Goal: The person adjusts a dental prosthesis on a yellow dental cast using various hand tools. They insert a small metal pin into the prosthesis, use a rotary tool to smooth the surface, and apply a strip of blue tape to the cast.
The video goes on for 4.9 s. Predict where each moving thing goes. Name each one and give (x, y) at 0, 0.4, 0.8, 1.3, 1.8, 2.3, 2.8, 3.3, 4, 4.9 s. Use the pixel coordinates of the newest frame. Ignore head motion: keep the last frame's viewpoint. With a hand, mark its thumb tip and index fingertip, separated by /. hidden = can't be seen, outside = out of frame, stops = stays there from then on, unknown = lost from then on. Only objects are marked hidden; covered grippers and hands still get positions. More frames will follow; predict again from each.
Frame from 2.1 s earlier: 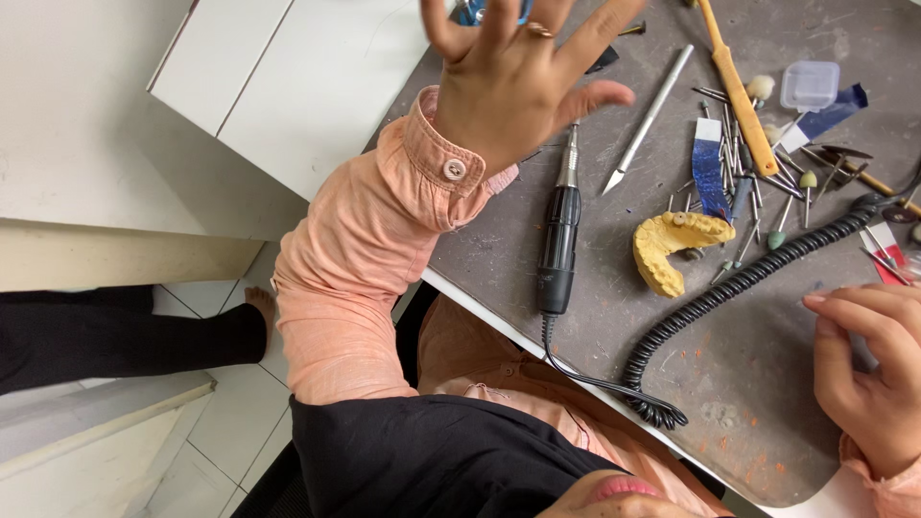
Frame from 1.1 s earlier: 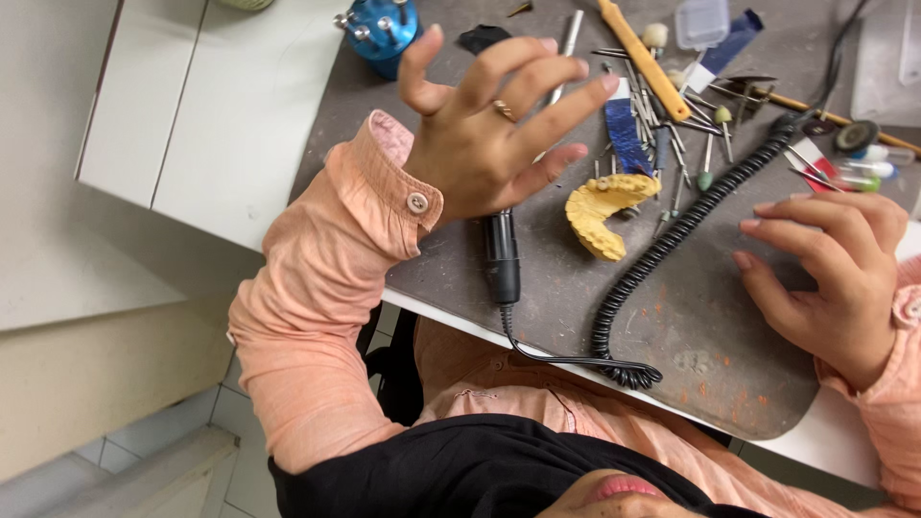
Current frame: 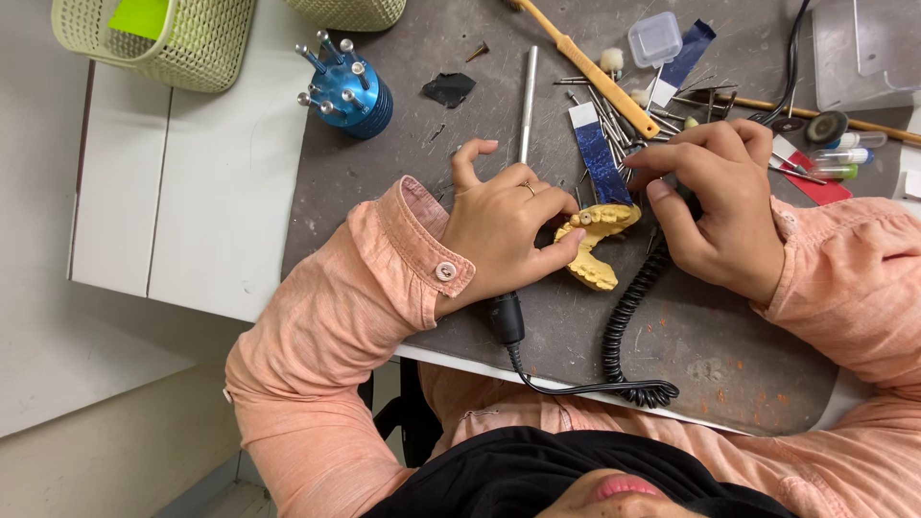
yellow dental cast: (590, 237) (580, 245) (582, 242) (572, 250) stops
blue and red articulating paper strip: (597, 154) (597, 154) (582, 158) (588, 155) (585, 163) (558, 177) hidden hidden (593, 240) (573, 197)
small tooth-colored dental crown: (586, 219) (586, 219) (577, 219) (583, 208) (589, 211) (600, 238) (592, 238) (594, 226) hidden (595, 213)
left hand: (581, 237)/(565, 219) (568, 242)/(559, 224) (570, 229)/(567, 216) (572, 226)/(581, 208) (574, 228)/(589, 207) (588, 251)/(607, 226) (585, 254)/(590, 233) (583, 244)/(590, 219) (582, 237)/(589, 215) (549, 193)/(556, 155)
right hand: (660, 187)/(635, 164) (641, 196)/(618, 195) (617, 222)/(614, 198) (632, 211)/(623, 194) (634, 217)/(621, 204) (610, 253)/(620, 225) (618, 250)/(618, 231) (615, 241)/(618, 220) (610, 232)/(599, 212) (605, 222)/(608, 205)

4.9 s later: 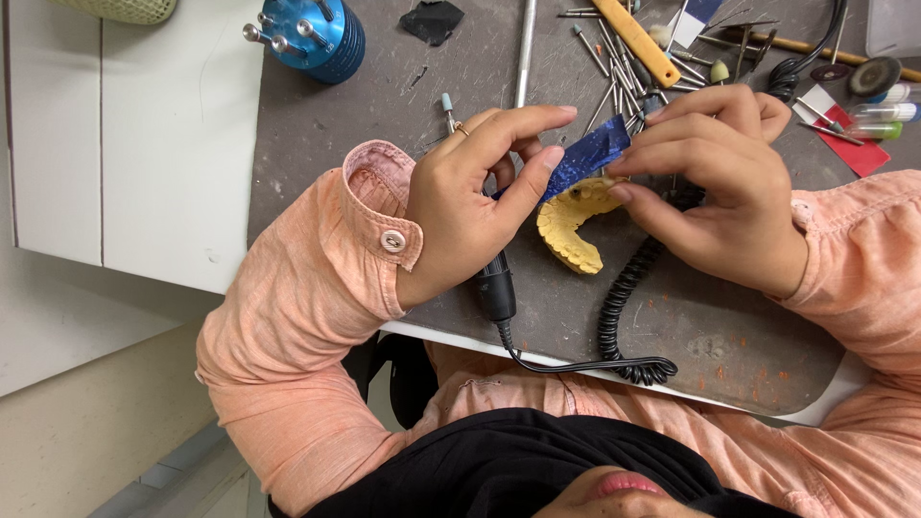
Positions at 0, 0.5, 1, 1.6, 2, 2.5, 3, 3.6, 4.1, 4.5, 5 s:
blue and red articulating paper strip: (583, 158) (568, 161) (560, 166) (565, 203) (561, 213) (559, 211) (560, 211) (559, 211) (573, 214) (571, 217) (570, 232)
small tooth-colored dental crown: (610, 181) (579, 189) (586, 192) (580, 192) (576, 194) (573, 193) (572, 192) (571, 188) (577, 190) (574, 190) (570, 190)
left hand: (554, 156)/(566, 107) (546, 152)/(549, 92) (549, 160)/(537, 89) (560, 195)/(552, 99) (560, 208)/(565, 105) (557, 205)/(562, 104) (558, 209)/(566, 107) (559, 205)/(565, 103) (563, 197)/(568, 105) (552, 187)/(580, 126) (565, 205)/(581, 111)
right hand: (620, 189)/(626, 170) (586, 200)/(588, 183) (594, 200)/(596, 183) (586, 200)/(592, 183) (587, 202)/(587, 184) (583, 203)/(583, 185) (580, 203)/(581, 183) (581, 205)/(581, 181) (596, 203)/(585, 189) (583, 218)/(582, 195) (590, 208)/(586, 163)

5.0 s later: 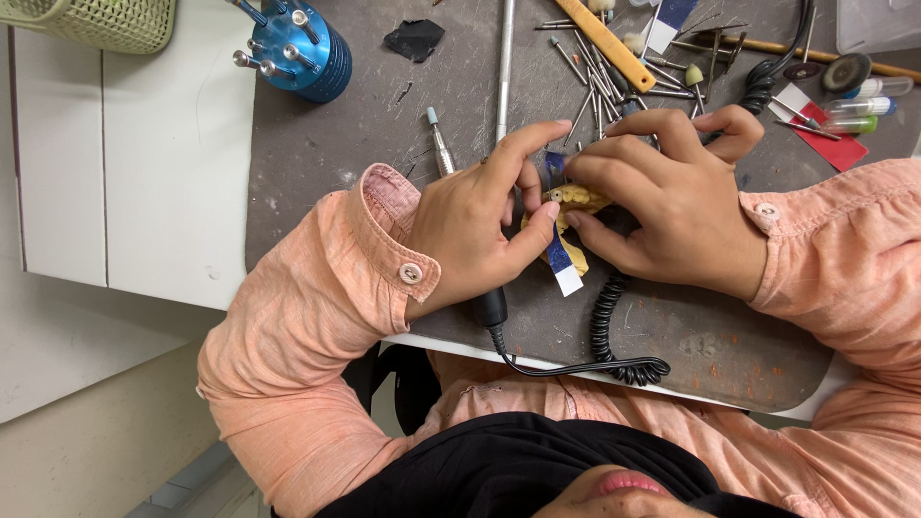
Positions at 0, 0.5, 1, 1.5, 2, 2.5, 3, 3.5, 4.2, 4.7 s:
yellow dental cast: (570, 216) (573, 194) (599, 195) (602, 228) (598, 219) (595, 219) (585, 215) (582, 216) (591, 228) (594, 237)
blue and red articulating paper strip: (555, 237) (571, 208) (580, 218) (604, 265) (599, 288) (601, 291) (600, 272) (595, 253) (583, 244) (572, 220)
small tooth-colored dental crown: (555, 196) hidden hidden hidden hidden hidden hidden hidden (587, 250) (575, 237)
left hand: (550, 210)/(561, 119) (563, 225)/(549, 133) (564, 232)/(555, 202) (566, 260)/(571, 238) (580, 257)/(567, 247) (576, 263)/(567, 250) (573, 252)/(556, 247) (558, 245)/(560, 239) (565, 261)/(559, 237) (556, 237)/(549, 224)
right hand: (576, 212)/(570, 169) (583, 208)/(608, 178) (589, 239)/(602, 147) (587, 262)/(597, 186) (581, 255)/(604, 210) (593, 254)/(605, 219) (596, 235)/(600, 212) (585, 235)/(592, 193) (577, 259)/(603, 206) (566, 255)/(583, 204)

